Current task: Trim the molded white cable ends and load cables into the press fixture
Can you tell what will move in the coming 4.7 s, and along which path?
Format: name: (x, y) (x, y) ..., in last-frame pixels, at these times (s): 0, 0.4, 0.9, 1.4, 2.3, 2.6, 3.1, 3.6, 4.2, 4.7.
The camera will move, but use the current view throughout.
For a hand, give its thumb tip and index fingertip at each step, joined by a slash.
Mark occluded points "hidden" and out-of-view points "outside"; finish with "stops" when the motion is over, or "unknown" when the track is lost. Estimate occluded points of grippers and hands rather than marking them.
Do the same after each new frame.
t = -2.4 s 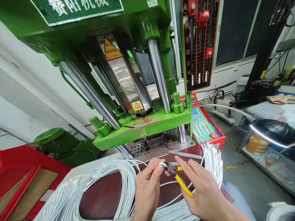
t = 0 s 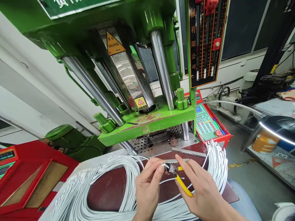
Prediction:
yellow-handled cutting pliers: (178, 176) (177, 175) (176, 177) (175, 177) (179, 170) (201, 164) (187, 164) (182, 176) (178, 175) (179, 175)
left hand: (163, 167)/(165, 163) (161, 166)/(165, 162) (161, 164)/(166, 165) (160, 164)/(164, 161) (161, 163)/(166, 168) (159, 161)/(162, 158) (162, 167)/(165, 164) (163, 172)/(166, 170) (161, 166)/(164, 164) (162, 166)/(166, 166)
right hand: (182, 182)/(178, 156) (181, 181)/(177, 157) (180, 185)/(172, 161) (176, 185)/(170, 163) (179, 184)/(171, 178) (190, 171)/(189, 157) (177, 180)/(175, 170) (184, 182)/(179, 157) (181, 181)/(178, 152) (183, 181)/(177, 154)

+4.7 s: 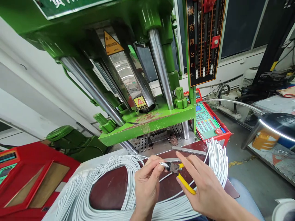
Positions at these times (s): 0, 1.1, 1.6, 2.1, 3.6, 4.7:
yellow-handled cutting pliers: (179, 174) (180, 172) (186, 176) (191, 180) (185, 176) (183, 177)
white cable with molded end: (164, 165) (165, 160) (174, 170) (167, 170) (172, 166) (171, 164)
left hand: (162, 165)/(166, 165) (163, 160)/(166, 163) (171, 174)/(178, 164) (166, 172)/(171, 168) (170, 167)/(175, 165) (171, 165)/(175, 163)

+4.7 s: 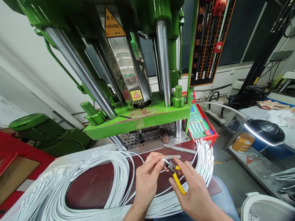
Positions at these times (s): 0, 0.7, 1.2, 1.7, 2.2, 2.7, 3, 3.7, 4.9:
left hand: (164, 161)/(169, 160) (163, 161)/(167, 165) (163, 161)/(166, 159) (164, 161)/(167, 159) (162, 159)/(167, 154) (161, 158)/(166, 152) stops
right hand: (173, 179)/(174, 158) (173, 194)/(172, 194) (175, 183)/(174, 159) (178, 183)/(176, 158) (179, 177)/(177, 160) (172, 186)/(173, 190) (176, 177)/(176, 157) (172, 179)/(173, 161) (173, 184)/(165, 179)

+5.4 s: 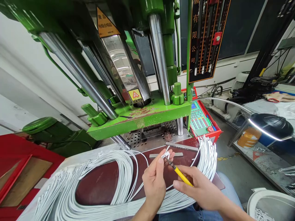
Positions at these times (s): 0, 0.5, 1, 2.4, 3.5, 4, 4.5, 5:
yellow-handled cutting pliers: (177, 171) (176, 168) (179, 169) (239, 180) (216, 165) (202, 165) (216, 145) (204, 143)
white cable with molded end: (166, 155) (166, 157) (167, 155) (190, 160) (191, 155) (189, 151) (202, 165) (191, 160)
left hand: (161, 159)/(164, 149) (162, 160)/(166, 151) (162, 158)/(166, 149) (187, 152)/(197, 161) (195, 161)/(193, 169) (193, 156)/(189, 164) (200, 169)/(204, 177) (190, 167)/(195, 173)
right hand: (174, 184)/(168, 173) (175, 177)/(175, 154) (175, 184)/(178, 187) (221, 185)/(218, 175) (203, 172)/(201, 162) (194, 174)/(191, 167) (203, 155)/(201, 149) (193, 151)/(191, 148)

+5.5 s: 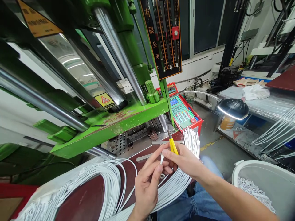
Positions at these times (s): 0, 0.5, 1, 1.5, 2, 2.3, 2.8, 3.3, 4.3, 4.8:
yellow-handled cutting pliers: (172, 143) (175, 160) (174, 164) (174, 164) (176, 163) (182, 165) (179, 157) (179, 157) (178, 162) (177, 157)
white cable with molded end: (162, 158) (155, 156) (156, 156) (157, 155) (159, 153) (159, 147) (164, 152) stops
left hand: (162, 165)/(171, 169) (155, 162)/(164, 166) (155, 164)/(162, 174) (156, 162)/(162, 174) (158, 161)/(163, 172) (157, 156)/(163, 155) (160, 157)/(165, 165) (162, 157)/(164, 169) (163, 156)/(169, 156) (164, 158)/(171, 158)
right hand: (162, 149)/(165, 154) (172, 172)/(169, 151) (173, 176)/(168, 155) (175, 174)/(169, 155) (176, 172)/(170, 161) (180, 176)/(173, 163) (183, 156)/(174, 141) (179, 162)/(174, 144) (176, 173)/(173, 162) (178, 162)/(175, 142)

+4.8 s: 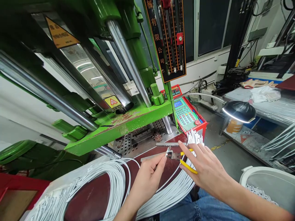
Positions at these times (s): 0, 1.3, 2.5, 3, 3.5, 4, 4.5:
white cable with molded end: (168, 152) (165, 148) (160, 146) (170, 153) (171, 150) stops
left hand: (168, 158)/(175, 159) (165, 155)/(170, 159) (159, 152)/(164, 150) (170, 156)/(167, 172) (170, 152)/(171, 162) (169, 153)/(174, 150) (171, 155)/(176, 147)
right hand: (182, 163)/(179, 143) (179, 166)/(180, 144) (181, 167)/(177, 151) (186, 156)/(178, 140) (183, 162)/(182, 151) (183, 163)/(181, 146) (184, 160)/(182, 140)

